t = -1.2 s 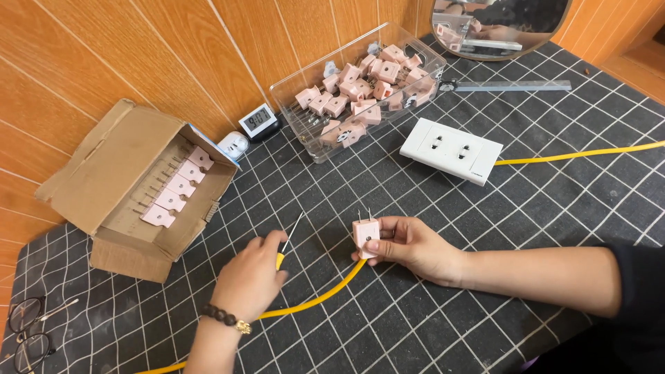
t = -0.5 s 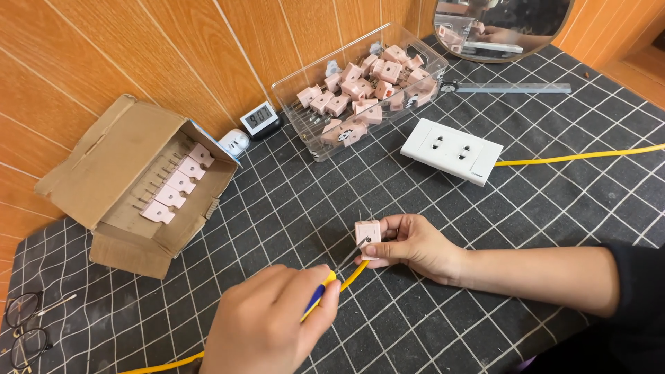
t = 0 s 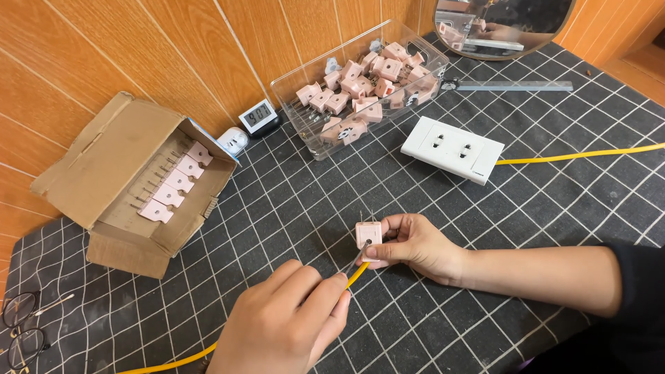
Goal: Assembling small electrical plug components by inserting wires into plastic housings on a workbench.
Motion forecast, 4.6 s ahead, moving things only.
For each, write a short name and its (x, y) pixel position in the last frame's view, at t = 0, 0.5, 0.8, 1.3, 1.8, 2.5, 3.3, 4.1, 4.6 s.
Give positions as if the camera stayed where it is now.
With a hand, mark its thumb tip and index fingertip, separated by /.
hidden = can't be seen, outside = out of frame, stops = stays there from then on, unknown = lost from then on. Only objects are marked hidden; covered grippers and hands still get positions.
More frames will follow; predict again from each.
yellow and blue screwdriver: (343, 273) (348, 275) (350, 272) (343, 275) (351, 266) (339, 268) (332, 279) stops
left hand: (345, 288)/(339, 282) (346, 294)/(352, 285) (344, 295)/(361, 300) (353, 291)/(333, 280) (348, 290)/(362, 272) (368, 289)/(332, 251) (339, 293)/(324, 279) (335, 282)/(315, 285) (355, 290)/(321, 266)

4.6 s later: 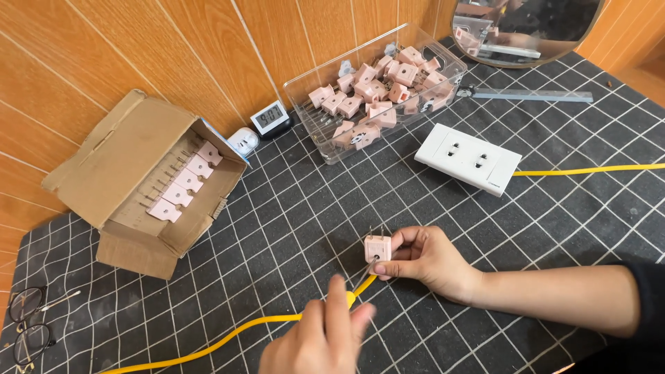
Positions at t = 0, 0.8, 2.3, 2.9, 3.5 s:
pink plug with yellow cable: (377, 249) (377, 248) (377, 247) (378, 248) (390, 279)
yellow and blue screwdriver: (351, 296) (351, 292) (354, 274) (270, 250) (270, 250)
left hand: (371, 304)/(335, 278) (362, 298)/(341, 283) (343, 298)/(343, 280) (365, 286)/(365, 269) (380, 294)/(376, 260)
right hand: (379, 270)/(387, 258) (377, 268)/(383, 257) (376, 266)/(384, 256) (387, 249)/(361, 225) (391, 260)/(387, 285)

